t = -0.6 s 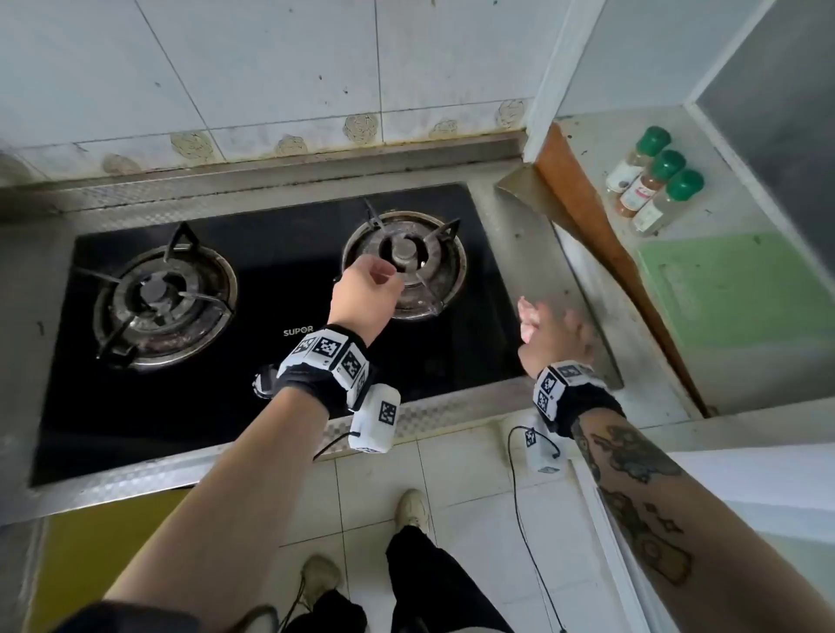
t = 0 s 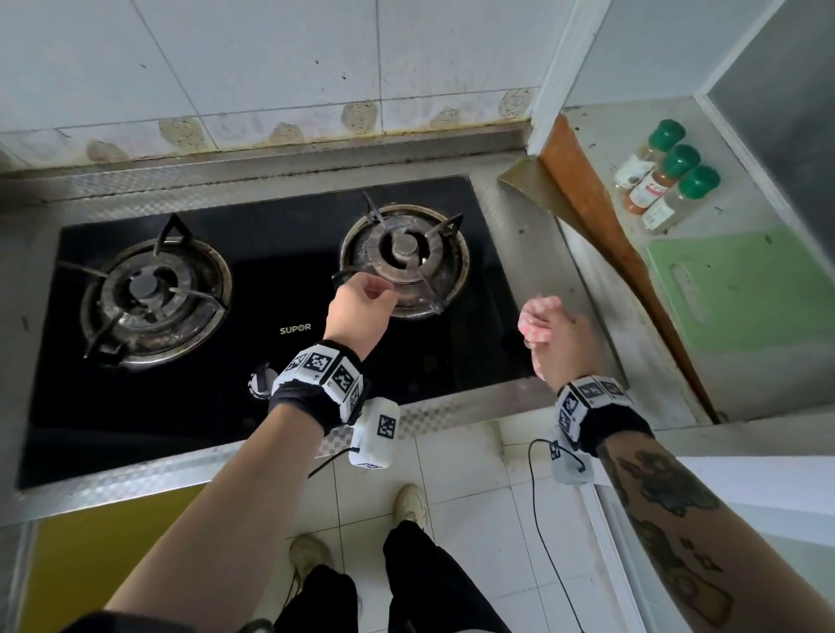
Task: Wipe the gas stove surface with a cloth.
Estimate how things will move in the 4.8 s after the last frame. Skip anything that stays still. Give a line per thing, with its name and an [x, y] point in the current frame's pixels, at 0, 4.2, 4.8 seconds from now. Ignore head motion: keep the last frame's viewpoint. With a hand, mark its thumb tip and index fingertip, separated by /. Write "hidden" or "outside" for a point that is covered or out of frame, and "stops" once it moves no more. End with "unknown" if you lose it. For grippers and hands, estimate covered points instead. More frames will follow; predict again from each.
pink checkered cloth: [538, 320] [89, 392] [11, 463]
left hand: [392, 291]/[393, 290] outside/[20, 438] outside
right hand: [531, 306]/[534, 339] [84, 423]/[82, 404] [40, 462]/[26, 473]

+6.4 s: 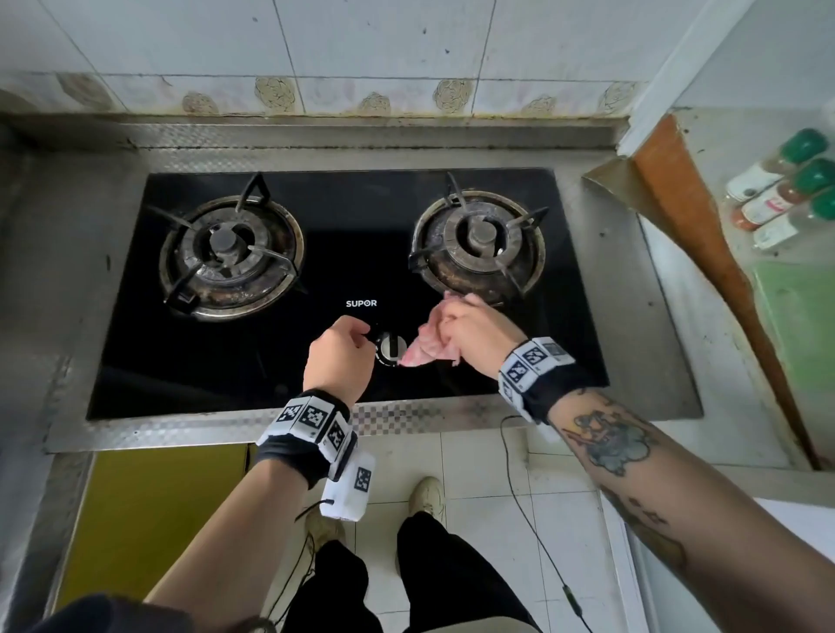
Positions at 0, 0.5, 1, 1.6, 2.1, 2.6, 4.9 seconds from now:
pink checkered cloth: [431, 339] [515, 349] [555, 328] [380, 289] [303, 307] [228, 325] hidden
left hand: [360, 339]/[367, 326] [397, 335]/[401, 326] [375, 345]/[382, 336] [280, 345]/[293, 333] [207, 354]/[221, 342] [121, 346]/[137, 329] [360, 338]/[366, 326]
right hand: [458, 341]/[448, 346] [532, 350]/[531, 355] [575, 349]/[562, 343] [393, 310]/[388, 304] unknown

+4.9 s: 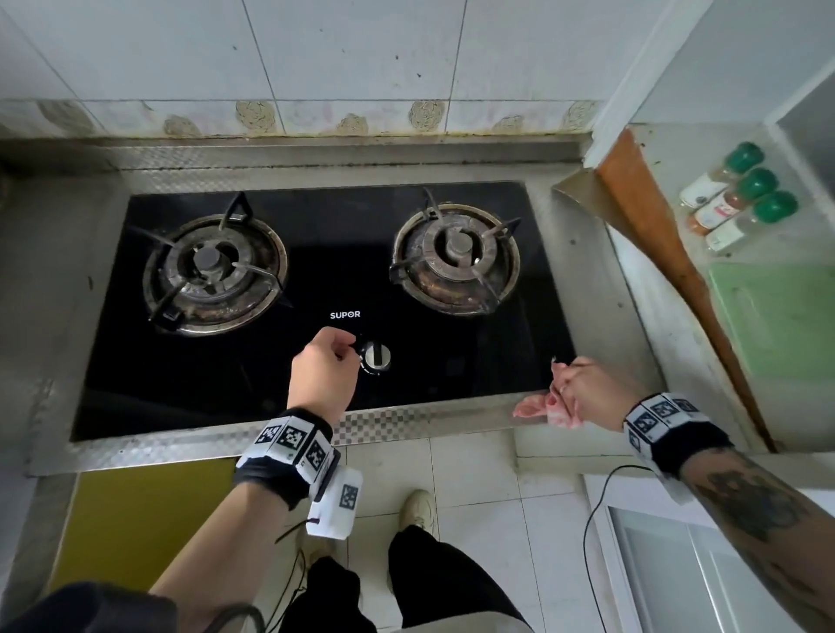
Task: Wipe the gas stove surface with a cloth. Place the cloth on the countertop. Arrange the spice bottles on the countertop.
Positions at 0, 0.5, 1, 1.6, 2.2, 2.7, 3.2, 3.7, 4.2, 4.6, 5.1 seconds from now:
pink checkered cloth: hidden [559, 395] [493, 368] [403, 321] [447, 337] [520, 358] [682, 332] [791, 336] [788, 327] [788, 354] [788, 354]
left hand: [344, 348]/[350, 336] [358, 340]/[364, 328] [306, 327]/[313, 314] [329, 388]/[335, 342] [431, 388]/[443, 347] [507, 389]/[512, 374] [500, 393]/[515, 381] [489, 381]/[496, 369] [456, 368]/[464, 354] [432, 331]/[440, 318] [430, 277]/[434, 263]

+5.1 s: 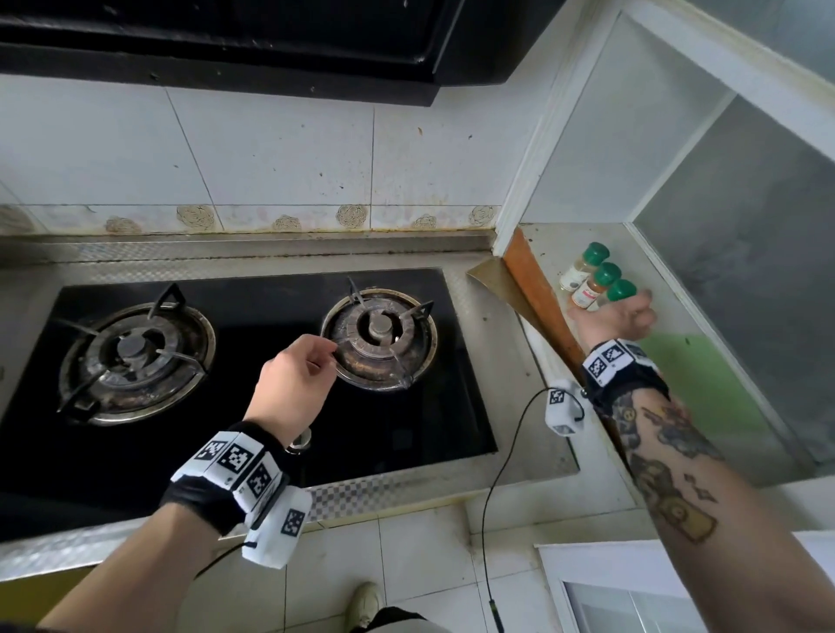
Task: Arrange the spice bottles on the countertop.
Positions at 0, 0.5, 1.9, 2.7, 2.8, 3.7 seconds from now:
three green-capped spice bottles: [596, 286] [590, 286] [554, 229] stops
left hand: [330, 361]/[336, 349] [348, 377]/[354, 364] [399, 307]/[408, 297] [392, 318]/[397, 309] stops
right hand: [572, 312]/[643, 291] [569, 265]/[613, 246] [543, 201]/[565, 194] [537, 206]/[571, 185] [536, 207]/[571, 184] [540, 191]/[576, 172]

